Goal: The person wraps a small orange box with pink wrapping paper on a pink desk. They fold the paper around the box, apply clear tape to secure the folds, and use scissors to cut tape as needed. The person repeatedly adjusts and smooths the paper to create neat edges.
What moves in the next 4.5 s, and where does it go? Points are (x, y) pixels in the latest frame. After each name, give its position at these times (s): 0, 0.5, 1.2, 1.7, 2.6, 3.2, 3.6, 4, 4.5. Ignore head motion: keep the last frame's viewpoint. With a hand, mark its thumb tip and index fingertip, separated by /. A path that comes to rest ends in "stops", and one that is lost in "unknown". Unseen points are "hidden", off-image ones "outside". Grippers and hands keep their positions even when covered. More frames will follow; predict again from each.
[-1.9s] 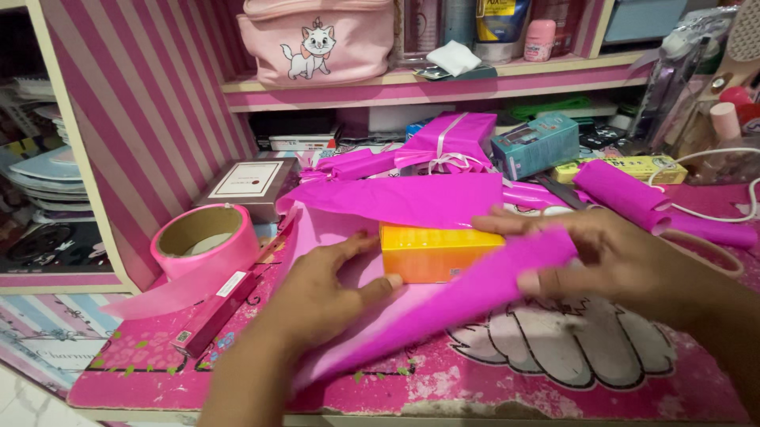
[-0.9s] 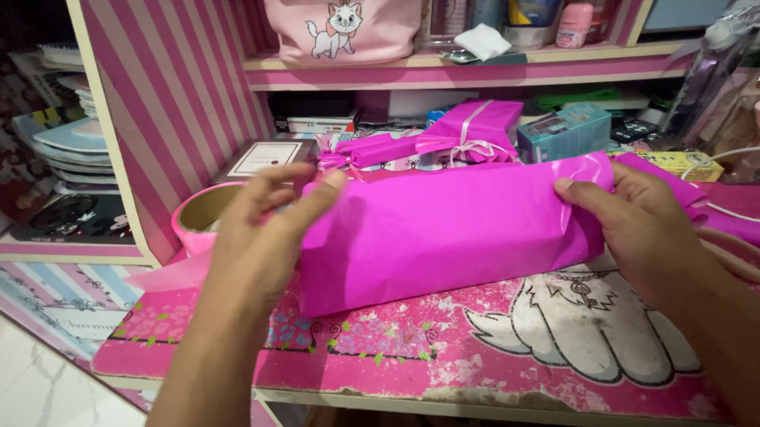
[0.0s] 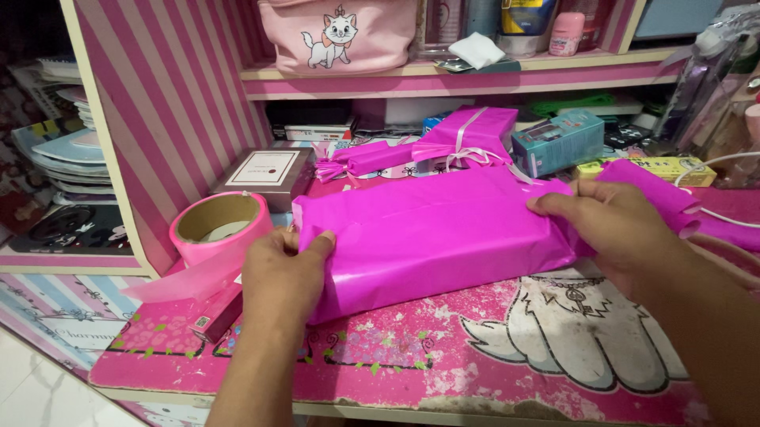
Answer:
pink wrapping paper sheet: (437, 241) (439, 235) (444, 235) (398, 228) (471, 234) (464, 238) (441, 238) (453, 260) (456, 266)
left hand: (328, 235)/(316, 257) (332, 237)/(304, 254) (334, 238)/(304, 246) (486, 202)/(478, 173) (463, 229)/(418, 188) (456, 215)/(426, 187) (409, 241)/(355, 223) (416, 237)/(407, 200) (428, 242)/(409, 202)
right hand: (539, 202)/(534, 202) (537, 212)/(530, 219) (547, 228)/(542, 238) (552, 233)/(545, 239) (555, 277)/(550, 287) (511, 209)/(505, 196) (456, 232)/(474, 208) (456, 241)/(477, 207) (451, 248)/(444, 208)

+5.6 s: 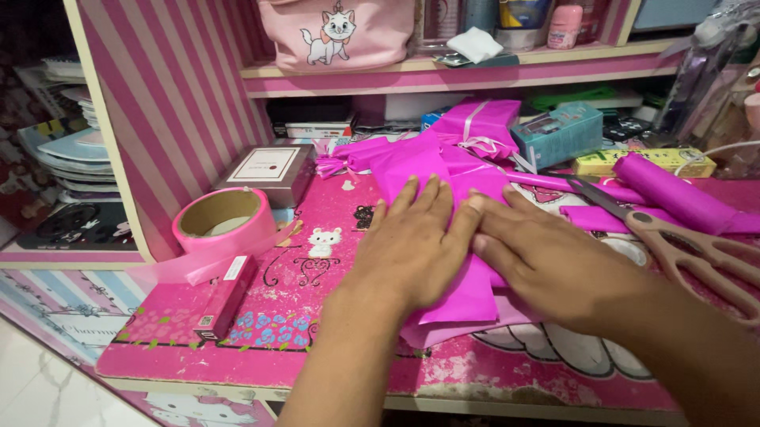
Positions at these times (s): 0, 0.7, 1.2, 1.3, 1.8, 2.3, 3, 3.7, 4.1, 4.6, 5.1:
pink wrapping paper sheet: (465, 237) (478, 240) (484, 235) (482, 235) (484, 257) (483, 253) (488, 256) (484, 257) (490, 252) (463, 239) (463, 239)
small clear tape roll with yellow core: hidden hidden (589, 241) (570, 173) (471, 199) (485, 181) (484, 184) (486, 183) (484, 185) (491, 147) (499, 125)
left hand: (470, 205)/(437, 181) (459, 219)/(436, 185) (457, 223)/(431, 181) (460, 222)/(422, 165) (468, 224)/(466, 169) (483, 201)/(480, 195) (478, 202)/(480, 199) (474, 180)/(483, 195) (464, 169)/(484, 207) (484, 121)/(488, 185) (486, 129)/(511, 168)
right hand: (477, 243)/(469, 207) (503, 230)/(498, 197) (594, 251)/(608, 238) (567, 208)/(572, 198) (479, 230)/(483, 187) (496, 194)/(502, 184) (500, 179)/(499, 179) (490, 189)/(479, 166) (493, 187)/(481, 176) (499, 149)/(486, 134) (530, 119)/(507, 114)

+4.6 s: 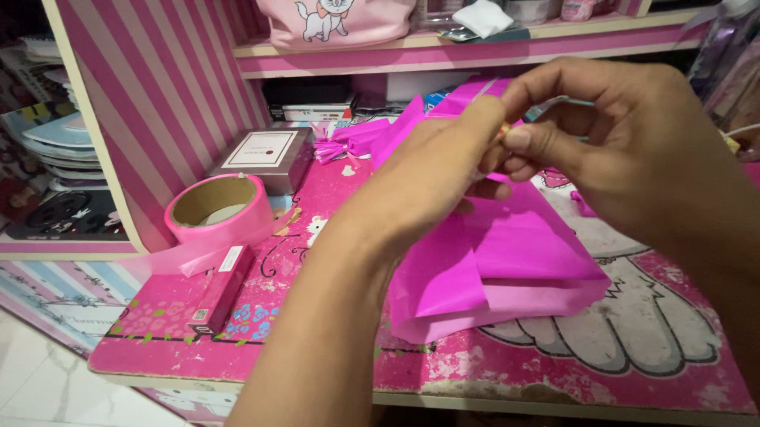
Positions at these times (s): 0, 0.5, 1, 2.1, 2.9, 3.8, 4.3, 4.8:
small clear tape roll with yellow core: (503, 134) (519, 106) (518, 107) (497, 130) (532, 81) (537, 75) (534, 74) (532, 80)
left hand: (494, 103)/(498, 174) (497, 113)/(525, 156) (497, 89)/(488, 158) (476, 110)/(502, 144) (497, 89)/(534, 116) (505, 61)/(548, 117) (508, 78)/(573, 93) (508, 71)/(531, 135)
right hand: (511, 134)/(497, 117) (547, 100)/(521, 95) (533, 109)/(504, 93) (530, 109)/(493, 109) (540, 123)/(521, 106) (544, 113)/(523, 102) (540, 119)/(522, 102) (536, 127)/(511, 112)

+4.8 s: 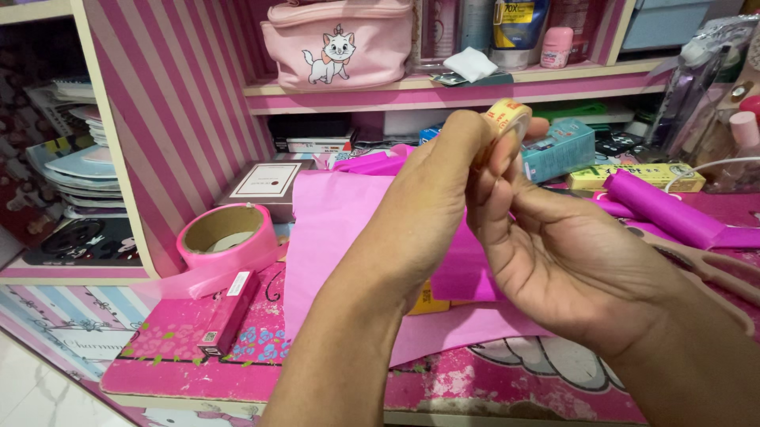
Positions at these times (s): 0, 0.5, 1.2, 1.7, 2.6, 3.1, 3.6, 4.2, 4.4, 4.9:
small clear tape roll with yellow core: (506, 126) (508, 131) (464, 163) (462, 172) (478, 171) (475, 167) (462, 192) (458, 189) (457, 186) (468, 205)
left hand: (485, 120)/(506, 171) (498, 130)/(494, 188) (483, 180)/(464, 165) (446, 149)/(457, 144) (457, 147)/(468, 148) (452, 135)/(467, 147) (448, 152)/(460, 197) (445, 153)/(462, 194) (442, 150)/(454, 190) (459, 169)/(450, 207)
right hand: (511, 163)/(490, 151) (508, 179)/(482, 179) (500, 155)/(483, 177) (499, 171)/(481, 187) (517, 165)/(503, 182) (520, 154)/(490, 168) (503, 176)/(488, 173) (494, 167)/(478, 186) (492, 174)/(481, 175) (495, 199)/(497, 208)

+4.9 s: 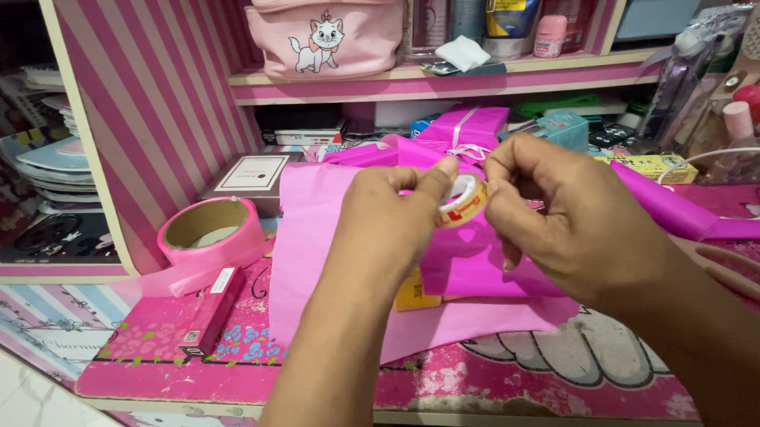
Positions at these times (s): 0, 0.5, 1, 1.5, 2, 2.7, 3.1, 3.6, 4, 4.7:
small clear tape roll with yellow core: (461, 200) (450, 192) (482, 197) (404, 205) (427, 233) (410, 228) (406, 214) (391, 207) (389, 212) (383, 208)
scissors with pale pink handles: (712, 259) (712, 259) (712, 259) (712, 259) (712, 259) (585, 244) (583, 242) (588, 190) (550, 224) (560, 199)
left hand: (451, 163)/(442, 202) (440, 151)/(438, 196) (518, 213)/(485, 214) (469, 190)/(457, 171) (460, 196)/(473, 179) (443, 187)/(439, 158) (438, 176)/(430, 144) (433, 173)/(422, 123) (430, 183)/(423, 125) (420, 176)/(407, 117)
right hand: (488, 194)/(490, 204) (488, 175)/(482, 181) (515, 151)/(499, 172) (514, 134)/(507, 158) (531, 183)/(520, 172) (610, 291)/(605, 232) (578, 286)/(595, 231) (602, 224)/(595, 193) (584, 270)/(558, 235) (578, 241)/(553, 211)

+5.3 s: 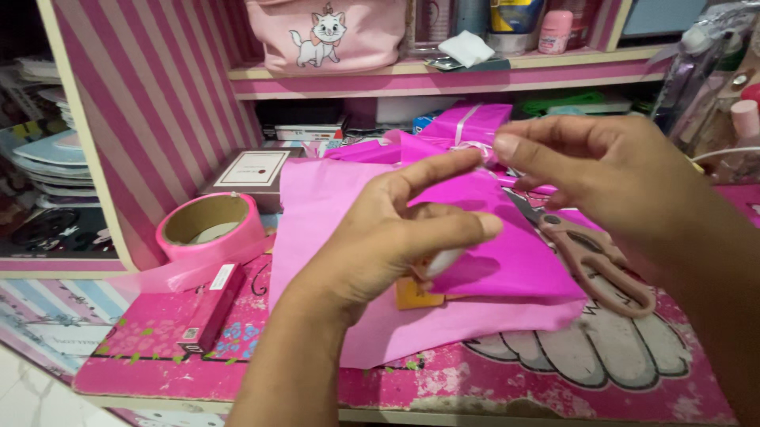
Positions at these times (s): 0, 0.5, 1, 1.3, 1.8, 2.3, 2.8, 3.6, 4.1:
pink wrapping paper sheet: (457, 275) (457, 275) (457, 275) (435, 250) (453, 234) (476, 264) (468, 249) (446, 242) (447, 227)
small clear tape roll with yellow core: (437, 262) (450, 207) (538, 163) (551, 217) hidden hidden hidden hidden hidden
cut strip of clear tape: (488, 159) (496, 95) (595, 83) hidden hidden hidden (461, 133) (443, 147) (461, 123)
left hand: (483, 227)/(476, 161) (498, 208)/(433, 123) (412, 199)/(363, 130) (296, 272)/(267, 264) (387, 204)/(383, 210) (452, 207)/(436, 236) (395, 139)/(354, 111) (326, 192)/(310, 207) (419, 213)/(412, 187)
right hand: (516, 151)/(512, 152) (526, 129)/(524, 110) (557, 161)/(610, 98) (552, 217)/(590, 133) (443, 251)/(492, 120) (458, 186)/(505, 127) (451, 210)/(474, 140) (450, 217)/(428, 145) (446, 194)/(467, 115)

